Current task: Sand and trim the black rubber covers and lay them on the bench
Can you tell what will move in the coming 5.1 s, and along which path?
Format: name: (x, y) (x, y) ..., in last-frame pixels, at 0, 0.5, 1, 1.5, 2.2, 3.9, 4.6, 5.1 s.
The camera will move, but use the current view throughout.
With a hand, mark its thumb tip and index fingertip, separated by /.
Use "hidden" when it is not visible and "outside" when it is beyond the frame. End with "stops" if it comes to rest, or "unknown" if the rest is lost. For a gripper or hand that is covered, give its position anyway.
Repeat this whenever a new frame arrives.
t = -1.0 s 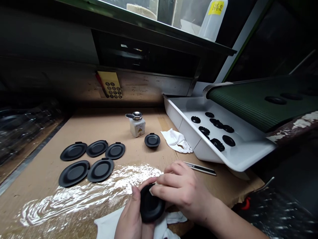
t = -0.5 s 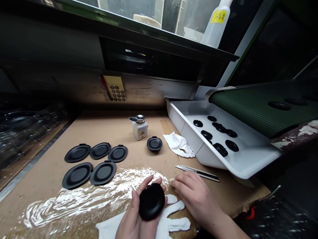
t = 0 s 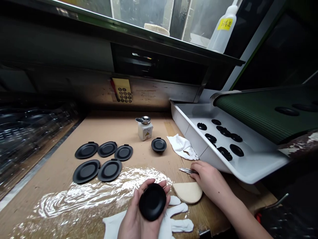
black rubber cover: (152, 202) (150, 201) (150, 201) (150, 200) (150, 201) (157, 142) stops
black rubber cover: (225, 153) (225, 153) (225, 153) (225, 153) (225, 153) (225, 153) (226, 150) (225, 140)
silver utility knife: (190, 171) (154, 196) (151, 197) (152, 199) (152, 202) (199, 170) stops
right hand: (193, 169)/(190, 171) (164, 203)/(155, 189) (162, 204)/(153, 190) (162, 205)/(153, 193) (161, 208)/(152, 195) (161, 135)/(162, 136) (221, 147)/(219, 141) (219, 157)/(209, 130)

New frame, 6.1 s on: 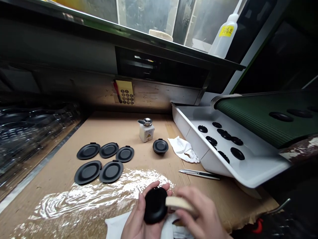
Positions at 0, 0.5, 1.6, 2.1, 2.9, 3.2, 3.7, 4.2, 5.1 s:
beige half-round sanding pad: (179, 204) (171, 196) (174, 210) (166, 218) (161, 226) (165, 198) (172, 185) (190, 191) (165, 199)
left hand: (145, 190)/(157, 183) (145, 189)/(157, 183) (147, 189)/(157, 181) (149, 189)/(161, 183) (143, 188)/(161, 184) (144, 188)/(159, 183) (141, 187)/(158, 183) (153, 192)/(162, 191) (140, 188)/(160, 184)
right hand: (179, 207)/(174, 196) (172, 201)/(165, 195) (179, 214)/(170, 209) (172, 219)/(164, 219) (168, 223)/(160, 222) (171, 203)/(164, 192) (171, 186)/(167, 179) (192, 195)/(188, 189) (166, 204)/(161, 197)

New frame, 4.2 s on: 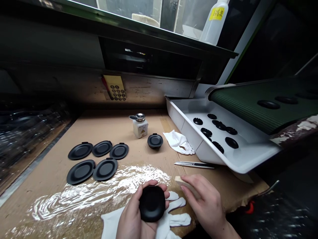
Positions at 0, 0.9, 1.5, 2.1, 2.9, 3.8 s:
black rubber cover: (152, 203) (151, 201) (153, 197) (155, 197) (156, 198) (152, 198)
beige half-round sanding pad: (184, 183) (158, 192) (154, 211) (153, 207) (181, 174) (177, 190)
left hand: (147, 186)/(155, 185) (133, 184)/(153, 178) (137, 183)/(156, 179) (141, 183)/(157, 180) (147, 184)/(156, 177) (146, 185)/(152, 177)
right hand: (186, 186)/(182, 180) (159, 197)/(153, 191) (160, 213)/(155, 207) (162, 209)/(155, 206) (184, 178)/(176, 174) (178, 189)/(173, 181)

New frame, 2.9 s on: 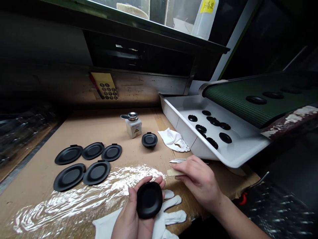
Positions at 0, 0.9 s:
beige half-round sanding pad: (174, 173) (171, 189)
right hand: (177, 177)/(169, 173) (172, 188)/(167, 180)

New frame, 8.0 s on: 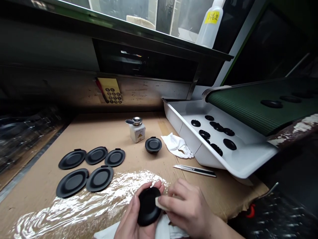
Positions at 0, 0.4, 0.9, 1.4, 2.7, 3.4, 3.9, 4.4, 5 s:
beige half-round sanding pad: (161, 203) (164, 211) (163, 217) (167, 190) (140, 217) (149, 223) (146, 197) (179, 173) (179, 195)
left hand: (139, 194)/(148, 183) (134, 194)/(146, 186) (135, 196)/(146, 187) (138, 194)/(146, 184) (131, 194)/(149, 188) (134, 192)/(151, 187) (135, 192)/(151, 187) (134, 194)/(148, 185) (134, 195)/(149, 186)
right hand: (166, 207)/(158, 202) (166, 213)/(157, 207) (168, 215)/(158, 210) (167, 192)/(160, 186) (149, 215)/(142, 214) (157, 227)/(150, 221) (153, 206)/(145, 198) (177, 174)/(175, 166) (179, 197)/(173, 185)

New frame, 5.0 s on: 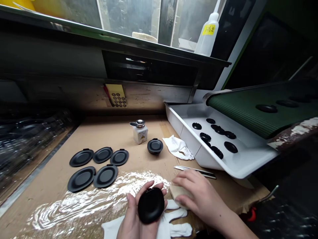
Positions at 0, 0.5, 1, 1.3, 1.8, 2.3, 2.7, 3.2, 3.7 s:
beige half-round sanding pad: (179, 193) (163, 204) (147, 214) (147, 212) (185, 182) (183, 188) (179, 186) (163, 197) (182, 198)
left hand: (138, 190)/(151, 183) (133, 190)/(150, 185) (136, 190)/(151, 186) (137, 189)/(151, 185) (136, 191)/(150, 182) (136, 190)/(153, 184) (144, 192)/(154, 185) (142, 189)/(156, 184) (144, 188)/(153, 184)
right hand: (179, 195)/(173, 183) (167, 202)/(163, 195) (150, 213)/(146, 211) (150, 212)/(145, 209) (185, 189)/(180, 183) (189, 193)/(180, 188) (185, 189)/(176, 184) (173, 203)/(163, 200) (181, 188)/(176, 181)

